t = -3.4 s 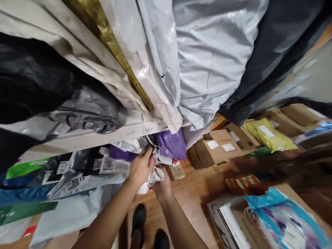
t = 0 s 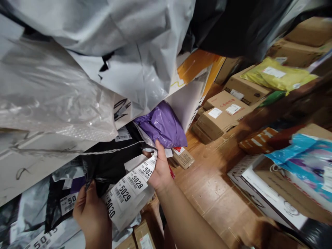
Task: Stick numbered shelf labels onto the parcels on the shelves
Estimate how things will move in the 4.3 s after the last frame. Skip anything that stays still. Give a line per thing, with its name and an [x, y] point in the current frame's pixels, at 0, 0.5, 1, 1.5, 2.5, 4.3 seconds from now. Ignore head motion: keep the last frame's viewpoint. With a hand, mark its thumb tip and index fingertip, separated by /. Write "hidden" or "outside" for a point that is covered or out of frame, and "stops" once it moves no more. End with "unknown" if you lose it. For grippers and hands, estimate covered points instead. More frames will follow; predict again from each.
strip of numbered labels: [130, 190] [105, 217] [97, 233] outside [97, 217] [125, 188]
black plastic mailer: [112, 160] [94, 173] [94, 173] [94, 173] [102, 164] hidden
number label 5026: [153, 160] [130, 171] [125, 183] [271, 193] [110, 172] [126, 161]
number label 5030: [110, 206] [75, 244] outside [195, 235] hidden hidden
left hand: [96, 180]/[99, 183] [96, 182]/[82, 174] [91, 189]/[89, 176] outside/[95, 244] [101, 164]/[105, 160] unknown
right hand: [152, 139]/[142, 145] [129, 177]/[130, 166] [127, 183]/[126, 177] [287, 189]/[271, 188] [101, 173]/[109, 180] [128, 161]/[133, 170]

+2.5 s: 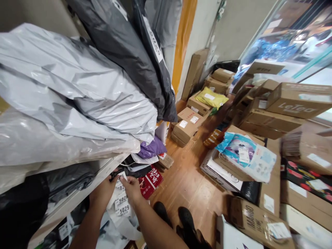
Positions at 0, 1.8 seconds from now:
strip of numbered labels: [121, 204] [134, 184]
number label 5026: [122, 177] [132, 168]
right hand: [120, 177]/[122, 183] [134, 167]/[137, 174]

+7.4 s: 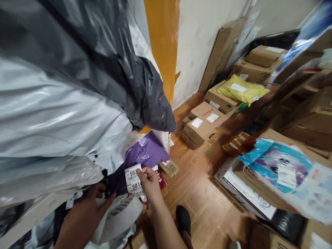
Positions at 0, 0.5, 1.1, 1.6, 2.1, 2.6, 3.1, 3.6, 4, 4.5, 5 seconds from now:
strip of numbered labels: [134, 194] [140, 186] [130, 193] [130, 194] [131, 197] [139, 204] [136, 202] outside outside outside outside
number label 5030: [133, 173] [141, 169] [130, 173] [129, 172] [129, 174] [131, 168] [134, 169] [134, 170] [134, 170] hidden hidden
left hand: [112, 196]/[110, 193] [132, 186]/[131, 183] [125, 178]/[125, 171] [123, 170]/[123, 173] [121, 175]/[119, 171] [127, 172]/[131, 165] [126, 174]/[134, 163] outside outside outside outside
right hand: [138, 168]/[140, 175] [143, 168]/[143, 171] [132, 173]/[132, 174] [127, 173]/[132, 178] [129, 176]/[132, 178] [133, 167]/[136, 170] [136, 183]/[148, 187] outside outside outside outside

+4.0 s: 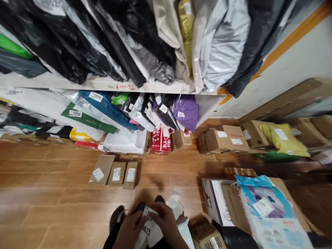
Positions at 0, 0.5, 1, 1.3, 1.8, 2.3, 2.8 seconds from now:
strip of numbered labels: [147, 225] [105, 214] [121, 202] [119, 197] [115, 196] [111, 193] [110, 197]
left hand: [147, 215]/[146, 223] [106, 206]/[108, 208] [119, 198]/[118, 201] [116, 195]/[119, 196] [113, 193]/[118, 193] [110, 188]/[114, 187] [111, 192]/[111, 195]
right hand: [149, 212]/[150, 208] [108, 206]/[110, 208] [131, 190]/[132, 191] [134, 188]/[137, 190] [118, 190]/[119, 189] [112, 187]/[115, 186] [114, 189]/[116, 190]

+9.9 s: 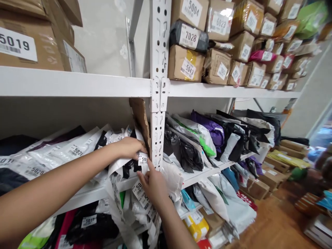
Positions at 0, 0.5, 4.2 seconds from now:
strip of numbered labels: [139, 197] [143, 201] [114, 228]
number label 5038: [143, 160] [148, 163] [147, 134]
left hand: [137, 160]/[147, 156] [141, 160]/[145, 156] [114, 203]/[110, 202]
right hand: [140, 173]/[145, 161] [144, 168]/[146, 160] [121, 214]/[123, 209]

